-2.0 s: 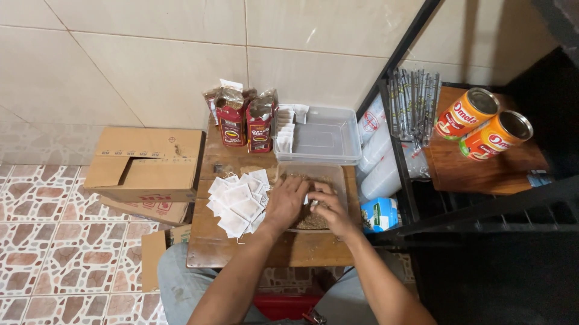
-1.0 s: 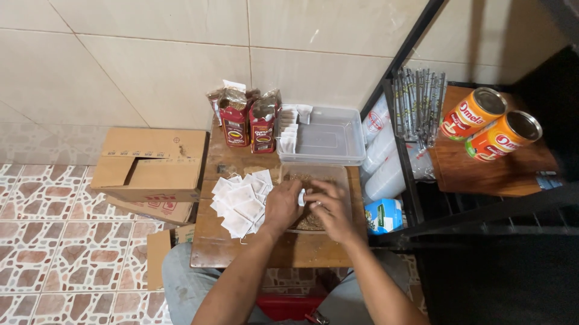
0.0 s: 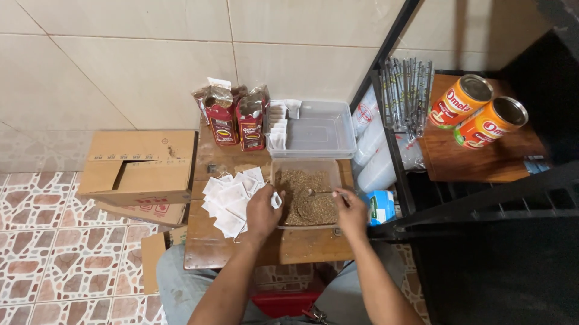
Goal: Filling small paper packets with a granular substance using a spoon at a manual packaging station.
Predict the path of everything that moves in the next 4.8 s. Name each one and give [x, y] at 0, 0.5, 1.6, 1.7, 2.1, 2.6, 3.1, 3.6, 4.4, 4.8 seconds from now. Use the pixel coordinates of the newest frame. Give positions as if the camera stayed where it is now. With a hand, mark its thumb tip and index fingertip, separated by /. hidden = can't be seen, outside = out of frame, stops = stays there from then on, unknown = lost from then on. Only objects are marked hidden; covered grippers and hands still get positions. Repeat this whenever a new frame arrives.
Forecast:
small white paper packet: [276, 200] [279, 203] [302, 194] [303, 194] [303, 196] [303, 197] [302, 196] [287, 192] [281, 190] [300, 191]
metal spoon: [326, 192] [323, 204] [333, 193] [333, 192] [326, 188] [324, 189] [318, 192] [337, 187] [339, 199] [333, 186]
left hand: [284, 194]/[276, 199] [283, 194]/[276, 202] [296, 195]/[297, 191] [297, 195]/[297, 192] [299, 197]/[298, 193] [302, 200]/[300, 195] [303, 192]/[300, 194] [290, 188]/[286, 191] [283, 183]/[279, 188] [298, 188]/[295, 189]
right hand: [335, 195]/[335, 190] [339, 204]/[332, 204] [355, 188]/[346, 189] [355, 187]/[345, 187] [342, 177]/[335, 182] [334, 184]/[327, 185] [325, 190]/[318, 190] [359, 188]/[349, 194] [356, 194]/[347, 196] [353, 179]/[343, 181]

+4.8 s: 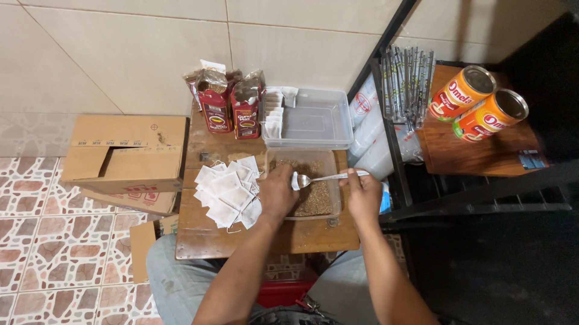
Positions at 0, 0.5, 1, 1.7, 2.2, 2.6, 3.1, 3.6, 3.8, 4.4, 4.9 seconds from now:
small white paper packet: [296, 181] [299, 185] [281, 183] [282, 185] [297, 183] [301, 185] [302, 185] [300, 183] [288, 181] [286, 187] [295, 182]
metal spoon: [331, 177] [324, 178] [327, 185] [335, 192] [336, 177] [328, 173] [326, 174] [328, 175] [335, 173] [324, 198] [349, 176]
left hand: [294, 178]/[291, 179] [298, 185]/[295, 182] [282, 177]/[278, 179] [282, 179]/[279, 182] [296, 179]/[295, 180] [298, 184]/[297, 183] [301, 185]/[299, 182] [302, 181]/[298, 182] [288, 176]/[285, 177] [285, 183]/[282, 185] [292, 181]/[291, 179]
right hand: [352, 170]/[341, 172] [334, 174]/[329, 176] [344, 183]/[336, 193] [353, 185]/[342, 196] [356, 168]/[347, 173] [337, 163]/[334, 171] [334, 168]/[330, 177] [337, 172]/[330, 178] [359, 171]/[350, 171] [337, 192]/[329, 203] [366, 170]/[355, 180]

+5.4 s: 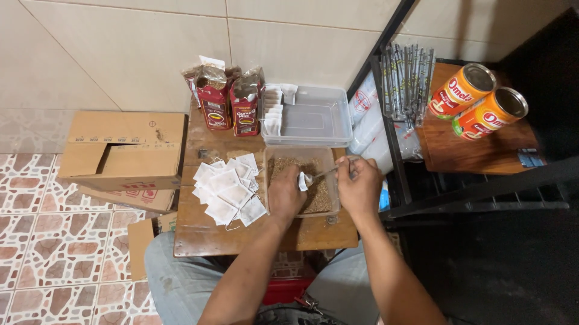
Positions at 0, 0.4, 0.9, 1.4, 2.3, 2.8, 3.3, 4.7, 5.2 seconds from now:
small white paper packet: [302, 181] [301, 182] [299, 181] [286, 179] [280, 175] [302, 179] [303, 179] [281, 177] [277, 178]
metal spoon: [329, 172] [322, 174] [320, 174] [333, 169] [339, 181] [334, 169] [331, 167] [319, 191] [338, 184]
left hand: [300, 181]/[299, 180] [300, 184]/[299, 180] [300, 181]/[298, 179] [286, 179]/[284, 178] [279, 169]/[277, 169] [302, 180]/[299, 177] [302, 181]/[301, 175] [284, 167]/[282, 169] [276, 173]/[274, 172]
right hand: [341, 159]/[338, 168] [327, 166]/[325, 176] [323, 170]/[319, 175] [357, 164]/[347, 167] [356, 174]/[346, 186] [353, 159]/[343, 168] [344, 158]/[340, 173] [331, 184]/[326, 193] [355, 178]/[345, 183]

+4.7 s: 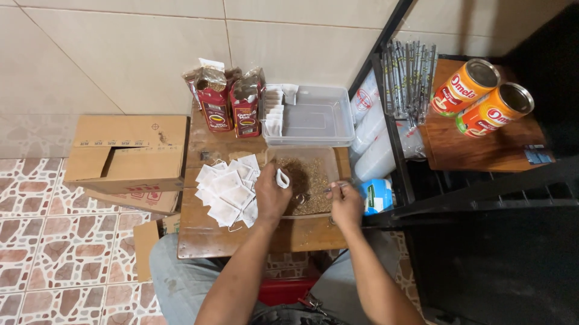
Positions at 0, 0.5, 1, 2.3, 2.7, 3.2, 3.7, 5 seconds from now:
small white paper packet: [282, 179] [278, 180] [304, 178] [305, 180] [304, 180] [302, 180] [300, 180] [289, 181]
metal spoon: [321, 192] [340, 185] [340, 169] [331, 168] [328, 171] [323, 174] [330, 173] [336, 170]
left hand: [285, 169]/[283, 171] [278, 175]/[276, 174] [302, 181]/[301, 174] [311, 177]/[309, 174] [312, 174]/[309, 173] [311, 175]/[307, 173] [310, 176]/[305, 172] [295, 173]/[293, 173]
right hand: [333, 185]/[328, 193] [358, 178]/[347, 183] [361, 160]/[351, 166] [343, 162]/[340, 169] [333, 168]/[328, 172] [327, 170]/[322, 175] [340, 168]/[335, 172] [360, 160]/[348, 168]

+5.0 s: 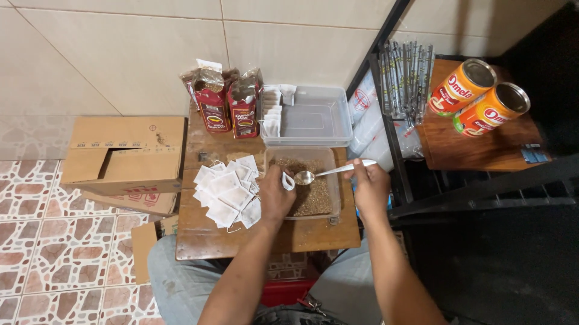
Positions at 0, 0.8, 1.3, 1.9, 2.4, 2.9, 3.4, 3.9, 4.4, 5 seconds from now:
small white paper packet: [288, 181] [296, 183] [282, 183] [283, 183] [295, 183] [286, 180] [292, 181] [311, 178] stops
metal spoon: [334, 171] [319, 177] [324, 190] [336, 177] [318, 177] [339, 172] [335, 182] [329, 195] stops
left hand: [293, 174]/[291, 174] [302, 177]/[299, 175] [287, 175]/[283, 176] [286, 174]/[284, 175] [296, 179]/[295, 176] [291, 173]/[287, 173] [309, 178]/[293, 168] [305, 176]/[307, 173] [307, 175]/[307, 173] [312, 171]/[312, 174]
right hand: [358, 160]/[346, 168] [327, 172]/[319, 174] [334, 181]/[333, 194] [359, 166]/[347, 179] [330, 171]/[323, 171] [361, 170]/[351, 178] [301, 194]/[306, 180] [319, 177]/[319, 175] [321, 181]/[319, 179] [321, 176]/[318, 174]

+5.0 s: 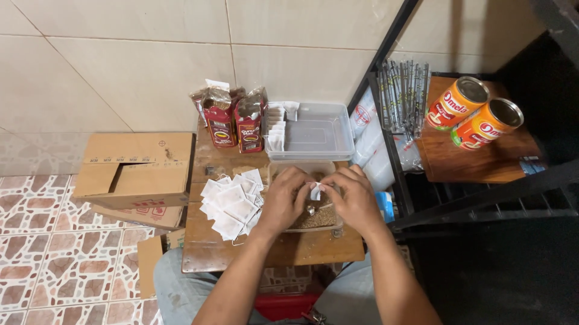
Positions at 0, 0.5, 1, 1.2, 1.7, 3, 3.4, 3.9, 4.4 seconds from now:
left hand: [314, 183]/[315, 186] [323, 191]/[321, 180] [326, 197]/[323, 187] [325, 194]/[325, 187] [318, 180]/[322, 177] [318, 177]/[316, 178] [328, 188]/[323, 180] [327, 195]/[323, 185] [321, 177]/[324, 177]
right hand: [323, 187]/[321, 185] [327, 182]/[326, 180] [329, 177]/[327, 173] [333, 175]/[328, 172] [328, 182]/[327, 180] [328, 178]/[327, 176] [330, 176]/[328, 175] [329, 175]/[327, 175] [328, 180]/[326, 177]

